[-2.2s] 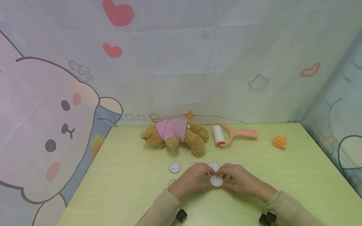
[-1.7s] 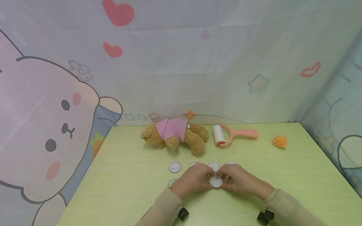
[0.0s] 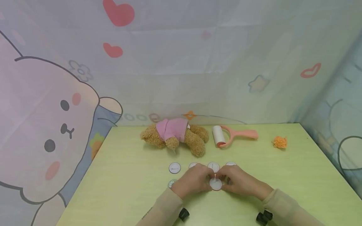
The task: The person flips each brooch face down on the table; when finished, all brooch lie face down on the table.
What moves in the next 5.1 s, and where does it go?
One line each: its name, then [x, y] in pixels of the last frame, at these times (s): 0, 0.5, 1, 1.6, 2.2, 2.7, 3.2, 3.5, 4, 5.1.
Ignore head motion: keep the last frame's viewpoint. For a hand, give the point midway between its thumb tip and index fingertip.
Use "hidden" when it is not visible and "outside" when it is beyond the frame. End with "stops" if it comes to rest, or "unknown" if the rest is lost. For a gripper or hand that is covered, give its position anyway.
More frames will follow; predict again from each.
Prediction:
red round brooch with white back: [196, 187] [196, 187] [196, 187] [196, 187] [195, 185] [195, 186] [195, 186] [195, 185] [195, 184] [194, 178]
left hand: [209, 180] [209, 178] [201, 170] [192, 177] [189, 181] [191, 182] [191, 182] [191, 182] [190, 180] [191, 176]
right hand: [214, 180] [214, 178] [208, 173] [199, 177] [197, 183] [194, 184] [194, 184] [194, 183] [194, 181] [194, 177]

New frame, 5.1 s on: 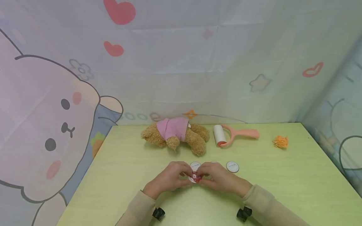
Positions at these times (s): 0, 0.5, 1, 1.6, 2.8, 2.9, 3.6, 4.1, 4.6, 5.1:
right hand: [195, 177] [196, 174] [197, 171] [197, 169] [197, 173] [197, 173] [197, 177] [196, 178] [196, 179] [194, 167]

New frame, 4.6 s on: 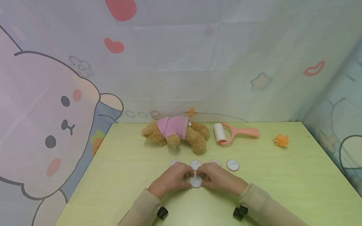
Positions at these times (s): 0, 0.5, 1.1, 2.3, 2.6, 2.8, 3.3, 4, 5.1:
green round brooch with white back: [175, 185] [175, 185] [175, 185] [175, 183] [175, 183] [175, 183] [175, 182] [175, 180] [175, 175]
left hand: [191, 178] [185, 173] [176, 178] [173, 179] [173, 179] [173, 180] [172, 179] [172, 178] [172, 173]
right hand: [196, 177] [194, 166] [183, 172] [179, 180] [178, 180] [178, 180] [177, 180] [177, 176] [178, 173]

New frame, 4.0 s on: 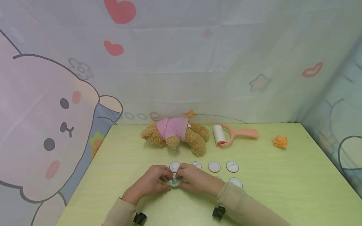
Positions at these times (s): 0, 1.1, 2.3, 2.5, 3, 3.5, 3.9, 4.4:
left hand: [171, 180] [171, 174] [172, 173] [173, 175] [172, 177] stops
right hand: [177, 178] [178, 174] [177, 172] [176, 173] [175, 175] [176, 178] [182, 169] [206, 159]

